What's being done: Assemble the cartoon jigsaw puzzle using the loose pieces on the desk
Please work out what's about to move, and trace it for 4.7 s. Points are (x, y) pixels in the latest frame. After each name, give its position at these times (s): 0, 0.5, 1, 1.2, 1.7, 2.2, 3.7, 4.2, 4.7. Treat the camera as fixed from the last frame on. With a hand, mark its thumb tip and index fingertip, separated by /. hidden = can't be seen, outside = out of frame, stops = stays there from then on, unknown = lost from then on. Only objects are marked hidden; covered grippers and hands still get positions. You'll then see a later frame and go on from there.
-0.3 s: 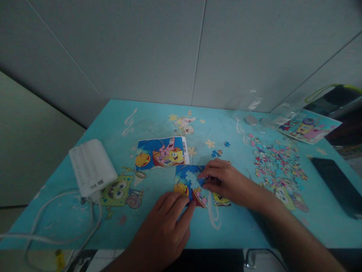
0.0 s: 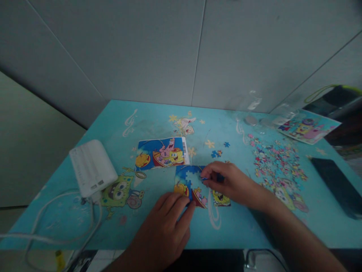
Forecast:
blue jigsaw piece: (203, 178) (210, 170) (208, 167) (212, 164) (206, 178) (204, 180) (233, 154) stops
right hand: (206, 182)/(202, 180) (210, 169)/(209, 168) (210, 170)/(207, 167) (211, 166)/(211, 166) (208, 177)/(208, 180) (209, 177)/(207, 181) (238, 152)/(234, 152) (231, 162)/(229, 163) (230, 166)/(229, 164)

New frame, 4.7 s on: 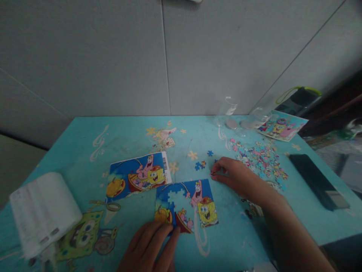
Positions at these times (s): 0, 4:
right hand: (215, 176)/(214, 174) (196, 168)/(197, 170)

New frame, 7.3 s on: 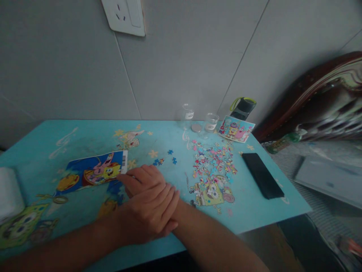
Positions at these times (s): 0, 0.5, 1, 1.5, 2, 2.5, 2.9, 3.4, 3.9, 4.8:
red and pink jigsaw piece: hidden hidden (139, 170) (132, 184) (125, 195) (123, 199) (123, 198) (123, 192) (128, 189) (122, 199)
left hand: (173, 217)/(179, 197) (112, 241)/(130, 236) (92, 219)/(104, 211) (107, 218)/(119, 208) stops
right hand: (124, 184)/(117, 180) (141, 171)/(134, 168) (143, 168)/(139, 168) (138, 182)/(127, 181) (131, 195)/(122, 196) (127, 201)/(121, 201) (128, 199)/(117, 198) (131, 192)/(115, 190) (132, 190)/(128, 189) (127, 202)/(118, 197)

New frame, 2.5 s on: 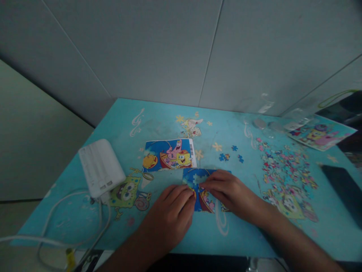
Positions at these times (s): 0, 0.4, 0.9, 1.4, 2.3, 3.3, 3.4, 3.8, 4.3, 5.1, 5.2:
red and pink jigsaw piece: (201, 189) (200, 187) (203, 183) (205, 181) (198, 188) (199, 187) (199, 187) (217, 185) (217, 205) (211, 192) (211, 191)
right hand: (208, 193)/(198, 190) (206, 190)/(195, 186) (209, 184)/(196, 179) (209, 182)/(204, 180) (204, 192)/(195, 185) (203, 194)/(198, 184) (202, 195)/(198, 186) (219, 186)/(216, 185) (222, 204)/(216, 206) (214, 192)/(211, 191) (214, 191)/(210, 191)

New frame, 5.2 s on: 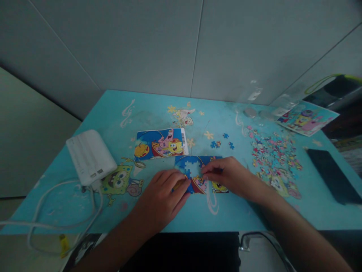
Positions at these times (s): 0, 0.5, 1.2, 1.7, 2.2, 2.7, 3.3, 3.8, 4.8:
red and pink jigsaw piece: (203, 176) (204, 172) (209, 176) (209, 172) (208, 178) (210, 170) (210, 179) stops
right hand: (205, 176)/(201, 176) (209, 169)/(201, 170) (214, 174)/(207, 175) (213, 171)/(209, 172) (211, 184)/(203, 179) (217, 173)/(208, 170) (216, 183)/(209, 177) (215, 187)/(211, 182) (218, 187)/(210, 179)

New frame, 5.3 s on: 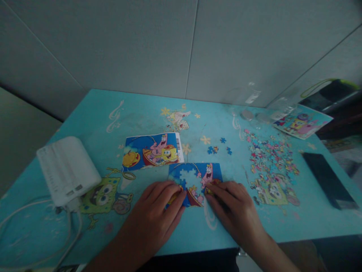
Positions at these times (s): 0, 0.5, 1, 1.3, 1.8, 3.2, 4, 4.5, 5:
blue and orange jigsaw piece: (215, 150) (215, 150) (215, 150) (215, 150) (217, 150) hidden (219, 138) stops
right hand: (212, 197)/(207, 189) (210, 196)/(206, 189) (210, 194)/(206, 191) (211, 193)/(206, 189) (221, 155)/(220, 156) (213, 155)/(212, 146) (215, 156)/(212, 156) (215, 157)/(211, 151) (218, 153)/(214, 150)

